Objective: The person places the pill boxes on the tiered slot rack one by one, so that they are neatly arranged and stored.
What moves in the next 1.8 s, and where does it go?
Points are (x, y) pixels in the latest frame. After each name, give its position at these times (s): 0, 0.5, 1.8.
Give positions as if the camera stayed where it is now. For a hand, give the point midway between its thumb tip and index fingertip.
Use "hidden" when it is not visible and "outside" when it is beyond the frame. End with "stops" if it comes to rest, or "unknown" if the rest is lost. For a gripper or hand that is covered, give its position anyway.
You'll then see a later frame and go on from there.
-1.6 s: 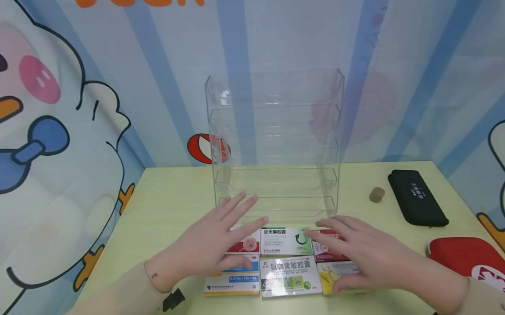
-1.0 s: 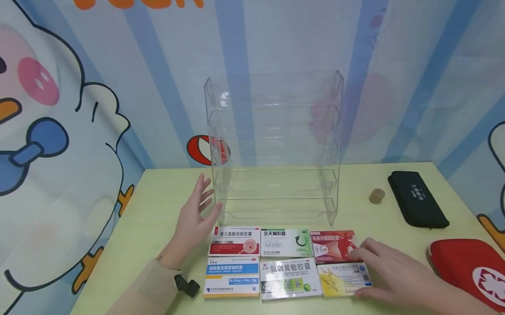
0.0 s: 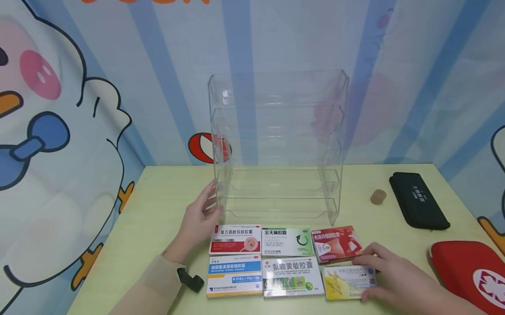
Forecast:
yellow and white pill box: (350, 282) (340, 246) (261, 80)
right hand: (344, 269) (343, 234) (274, 84)

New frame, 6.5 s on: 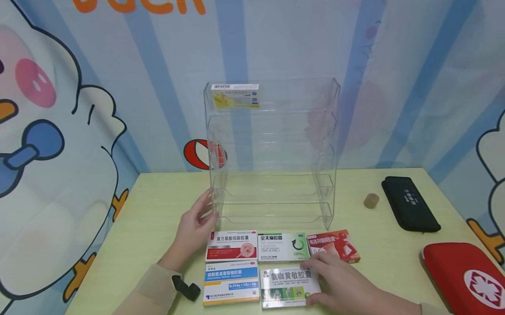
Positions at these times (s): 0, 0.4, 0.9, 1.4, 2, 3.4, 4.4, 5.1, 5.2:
silver pill box with green picture strip: (291, 287) (293, 291) (293, 283) (298, 198) (301, 110) (303, 89) stops
right hand: (296, 277) (296, 278) (300, 266) (311, 191) (315, 110) (313, 87) (312, 93) (260, 204) (257, 216)

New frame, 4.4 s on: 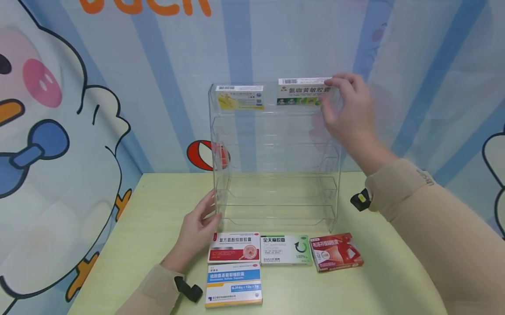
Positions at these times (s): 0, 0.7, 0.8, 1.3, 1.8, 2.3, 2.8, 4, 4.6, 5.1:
blue, white and orange pill box: (234, 285) (234, 285) (234, 285) (234, 285) (234, 285) (237, 289) (238, 293) (257, 171) (262, 119) (254, 120)
right hand: (317, 95) (263, 206) (260, 218) (247, 257) (246, 269) (248, 277) (249, 279) (277, 168) (279, 121) (270, 120)

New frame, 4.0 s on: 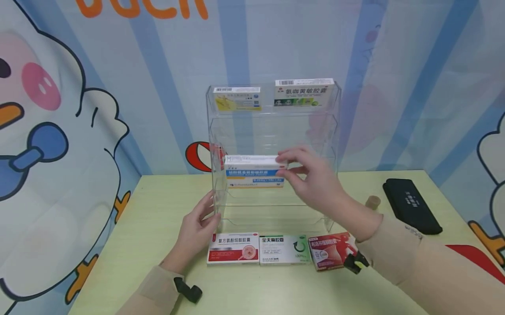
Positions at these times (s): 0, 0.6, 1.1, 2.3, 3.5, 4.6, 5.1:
blue, white and orange pill box: (255, 171) (260, 120) (251, 121) (242, 128) stops
right hand: (274, 168) (277, 122) (267, 121) (262, 125) (299, 172) (331, 234) (331, 238)

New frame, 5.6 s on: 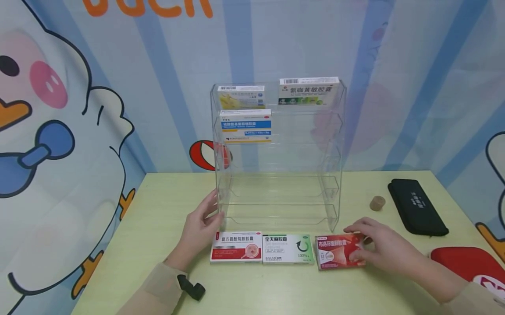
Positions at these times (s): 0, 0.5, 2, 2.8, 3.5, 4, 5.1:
red pill box: (341, 251) (338, 241) (323, 109) (308, 121) (307, 126) stops
right hand: (338, 238) (340, 229) (334, 112) (318, 119) (314, 124) (310, 139) (291, 230)

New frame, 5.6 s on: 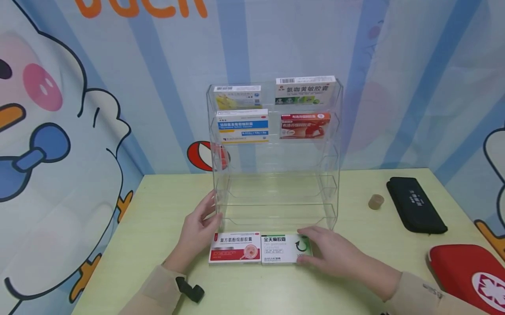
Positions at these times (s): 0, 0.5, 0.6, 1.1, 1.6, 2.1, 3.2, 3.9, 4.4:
white and green pill box: (287, 249) (288, 250) (288, 250) (289, 250) (282, 212) (270, 172) (248, 157) stops
right hand: (293, 237) (295, 240) (296, 240) (297, 236) (294, 206) (285, 170) (261, 156) (259, 158) (264, 158)

